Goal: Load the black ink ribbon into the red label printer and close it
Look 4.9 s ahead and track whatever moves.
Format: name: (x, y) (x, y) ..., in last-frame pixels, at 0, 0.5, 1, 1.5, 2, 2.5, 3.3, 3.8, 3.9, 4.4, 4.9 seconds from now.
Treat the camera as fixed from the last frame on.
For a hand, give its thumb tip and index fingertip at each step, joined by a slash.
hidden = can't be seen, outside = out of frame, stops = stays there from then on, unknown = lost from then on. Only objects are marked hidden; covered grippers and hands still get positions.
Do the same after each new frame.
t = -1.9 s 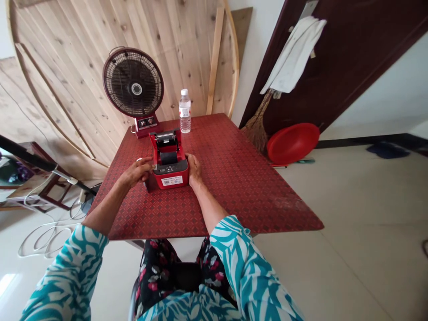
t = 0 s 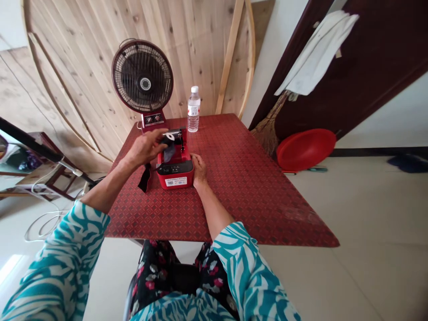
black ink ribbon roll: (167, 140) (157, 147) (149, 153) stops
black ink ribbon roll: (142, 160) (142, 160) (142, 160) (144, 164) (152, 151) (178, 158) (172, 166) (162, 160) (164, 160) hidden hidden
right hand: (192, 156)/(188, 155) (193, 157)/(188, 155) (192, 156)/(188, 155) (192, 156)/(188, 156) (192, 156)/(187, 156) (192, 156)/(187, 155) (192, 156)/(188, 155) (188, 128)/(182, 131) (190, 131)/(183, 135) (196, 151)/(185, 152) (195, 154)/(187, 150)

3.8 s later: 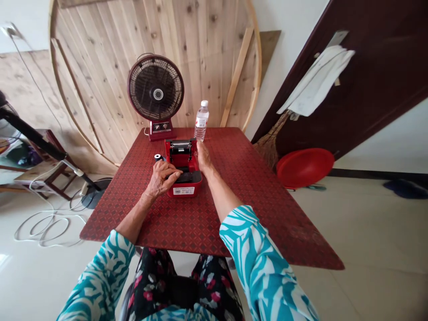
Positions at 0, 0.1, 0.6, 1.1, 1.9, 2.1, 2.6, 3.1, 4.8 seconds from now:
left hand: (179, 173)/(182, 173) (178, 173)/(180, 174) (164, 170)/(173, 169) (165, 172)/(168, 164) (163, 169)/(168, 164) (160, 168)/(162, 167) (166, 174)/(166, 167) (167, 175)/(168, 167) unknown
right hand: (199, 138)/(192, 141) (201, 141)/(192, 144) (205, 162)/(194, 161) (204, 164)/(195, 160) (204, 165)/(196, 162) stops

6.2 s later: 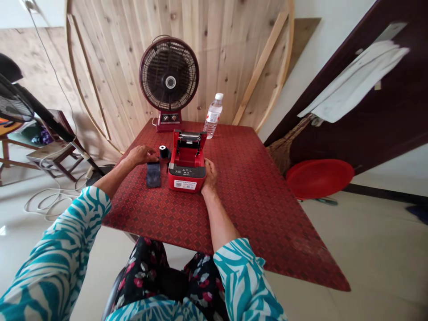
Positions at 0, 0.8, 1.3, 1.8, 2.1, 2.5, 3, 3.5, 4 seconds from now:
black ink ribbon roll: (163, 152) (163, 152) (163, 152) (156, 143) (149, 134) (184, 149) (188, 158) (187, 161) (190, 162)
left hand: (157, 159)/(155, 154) (155, 161)/(157, 154) (150, 153)/(153, 144) unknown

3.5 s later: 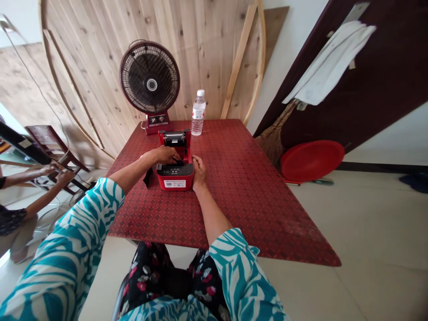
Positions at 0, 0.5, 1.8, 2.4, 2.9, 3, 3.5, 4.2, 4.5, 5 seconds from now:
left hand: (174, 163)/(181, 165) (174, 167)/(176, 164) (162, 164)/(168, 163) (151, 160)/(158, 156) (160, 164)/(157, 159) (161, 166)/(157, 159) (160, 168)/(158, 163) (159, 166)/(159, 158) (157, 154)/(162, 153) (172, 161)/(179, 159)

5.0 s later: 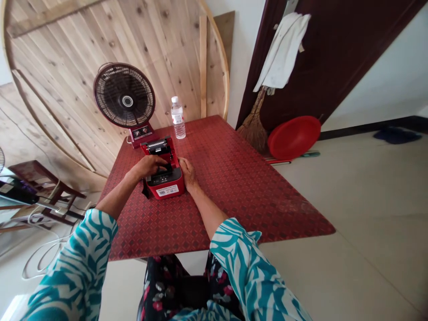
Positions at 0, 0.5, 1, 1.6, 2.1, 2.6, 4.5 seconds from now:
black ink ribbon roll: (166, 163) (165, 164) (160, 155) (138, 166) stops
black ink ribbon roll: (132, 174) (132, 174) (132, 174) (132, 174) (132, 174) hidden (161, 172)
left hand: (162, 171)/(167, 167) (160, 169)/(167, 170) (157, 162)/(161, 152) (140, 168)/(135, 167) (138, 168)/(135, 168) unknown

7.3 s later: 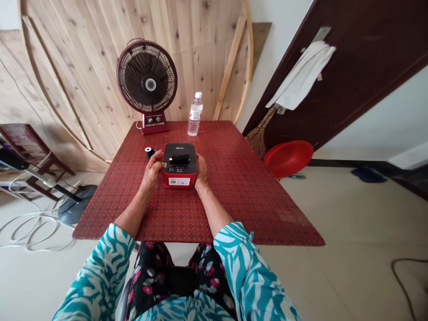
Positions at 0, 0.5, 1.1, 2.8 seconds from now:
black ink ribbon roll: hidden (180, 154) (180, 154) (176, 144)
left hand: (164, 163)/(162, 151) (164, 162)/(163, 151) (167, 150)/(169, 148) (175, 150)/(176, 141)

